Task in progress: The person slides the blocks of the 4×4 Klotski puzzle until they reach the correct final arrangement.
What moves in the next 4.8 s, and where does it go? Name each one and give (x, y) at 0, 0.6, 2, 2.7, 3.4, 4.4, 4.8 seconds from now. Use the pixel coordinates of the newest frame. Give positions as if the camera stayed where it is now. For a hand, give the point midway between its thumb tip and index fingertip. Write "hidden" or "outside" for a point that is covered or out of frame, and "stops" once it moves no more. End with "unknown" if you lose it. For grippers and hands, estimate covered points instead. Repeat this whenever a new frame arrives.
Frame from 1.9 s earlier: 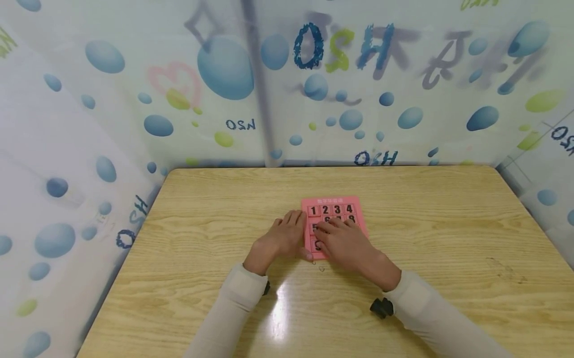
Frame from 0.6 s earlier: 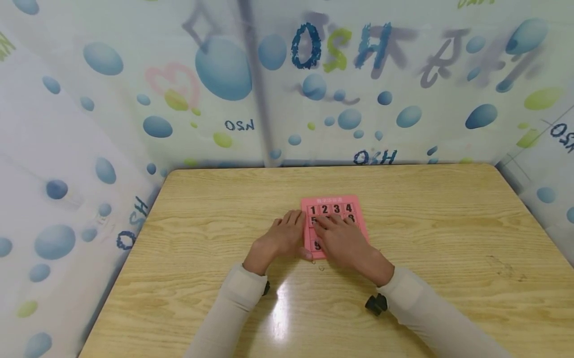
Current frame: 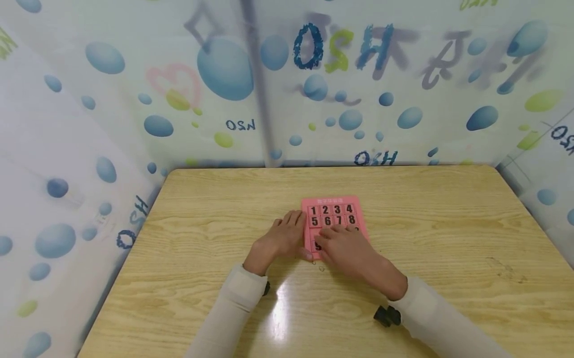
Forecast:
pink number 9 tile: (318, 246) (318, 245) (317, 234) stops
pink number 13 tile: hidden hidden hidden hidden (331, 245) (321, 246) (318, 246)
right hand: (313, 247) (315, 257) (312, 247) (321, 249) (330, 257) (320, 259) (319, 259)

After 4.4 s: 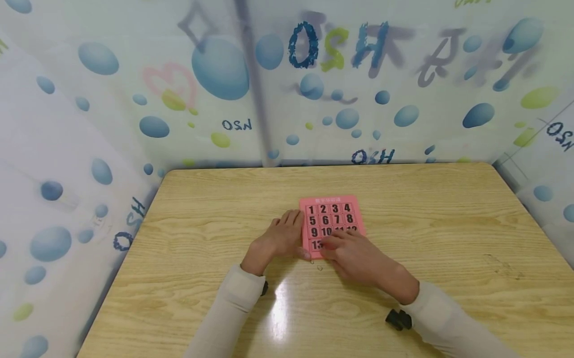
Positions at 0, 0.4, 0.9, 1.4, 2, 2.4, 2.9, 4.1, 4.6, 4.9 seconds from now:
pink number 14 tile: hidden hidden hidden (342, 243) (341, 244) (340, 244) (335, 244) (329, 244) stops
right hand: (318, 258) (317, 258) (333, 250) (343, 251) (343, 253) (341, 253) (336, 254) (334, 249) (350, 248) (353, 249)

